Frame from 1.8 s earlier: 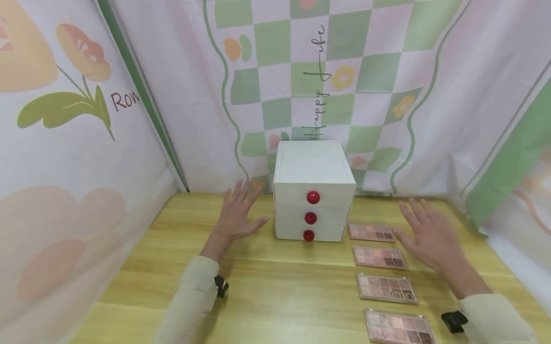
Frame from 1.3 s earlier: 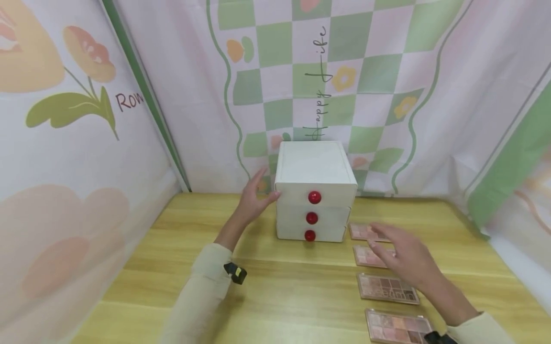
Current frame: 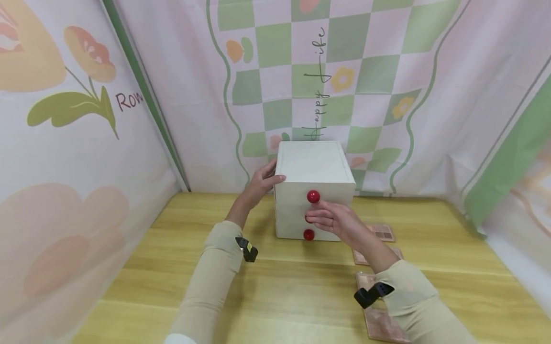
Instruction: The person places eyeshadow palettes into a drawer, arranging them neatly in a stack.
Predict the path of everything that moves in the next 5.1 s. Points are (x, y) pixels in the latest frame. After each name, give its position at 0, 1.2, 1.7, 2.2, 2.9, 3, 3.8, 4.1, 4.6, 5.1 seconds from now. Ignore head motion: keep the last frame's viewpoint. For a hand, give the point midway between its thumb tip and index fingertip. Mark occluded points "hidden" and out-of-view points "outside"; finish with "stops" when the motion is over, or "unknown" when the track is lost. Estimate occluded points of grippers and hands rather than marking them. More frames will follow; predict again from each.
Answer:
white top drawer with red knob: (314, 193) (314, 194) (315, 197) (316, 200) (317, 205) (317, 206) (317, 212) (317, 214) (317, 218) (318, 220)
right hand: (327, 205) (322, 196) (323, 205) (323, 211) (325, 220) (325, 222) (323, 233) (323, 239) (324, 248) (323, 252)

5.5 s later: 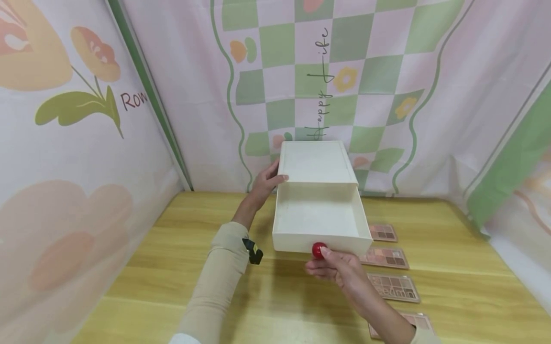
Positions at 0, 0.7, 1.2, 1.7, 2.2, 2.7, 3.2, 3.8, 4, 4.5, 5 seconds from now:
pink eyeshadow palette: (381, 232) (381, 232) (381, 232) (381, 232) (381, 232) (377, 229) (378, 230) (378, 230) (377, 230) (377, 227) (377, 218)
right hand: (327, 254) (369, 258) (409, 234) (412, 218) (401, 226) (397, 231) (396, 233) (397, 233) (396, 233) (399, 231) (401, 222)

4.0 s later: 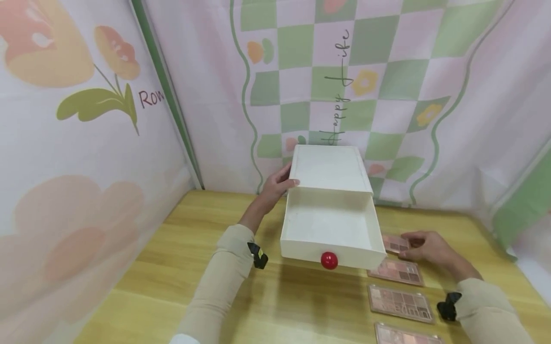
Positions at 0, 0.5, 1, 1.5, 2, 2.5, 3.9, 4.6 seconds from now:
pink eyeshadow palette: (393, 244) (394, 241) (395, 232) (398, 221) (400, 214) (402, 208) (398, 200) (360, 210)
right hand: (412, 245) (415, 243) (418, 235) (424, 225) (428, 218) (435, 214) (431, 206) (392, 214)

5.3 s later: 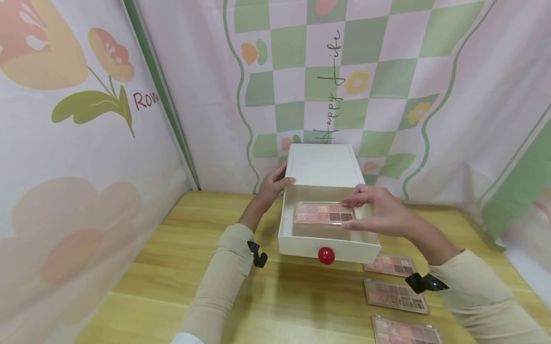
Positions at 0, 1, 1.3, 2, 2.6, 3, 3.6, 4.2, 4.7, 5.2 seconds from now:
pink eyeshadow palette: (324, 214) (310, 224) stops
right hand: (352, 216) (338, 227) (341, 229) (348, 220) (373, 220) (394, 226) (420, 240) (418, 254) (414, 262) (413, 266)

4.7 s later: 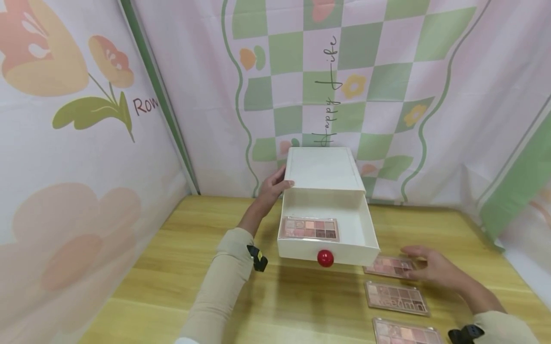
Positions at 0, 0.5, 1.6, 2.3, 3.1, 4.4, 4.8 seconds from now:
pink eyeshadow palette: (391, 268) (391, 267) (391, 268) (390, 268) (400, 257) (409, 233) (414, 225)
right hand: (413, 264) (412, 268) (412, 270) (412, 270) (425, 260) (440, 236) (446, 229)

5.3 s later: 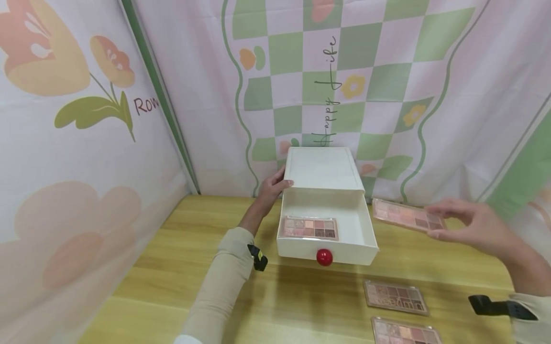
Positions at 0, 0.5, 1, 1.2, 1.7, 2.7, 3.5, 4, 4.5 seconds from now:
pink eyeshadow palette: (408, 217) (394, 210) (372, 209) (364, 210) (345, 213) (315, 218) (310, 224) stops
right hand: (440, 221) (426, 214) (401, 214) (393, 215) (372, 216) (340, 220) (336, 227) (341, 218) (363, 218)

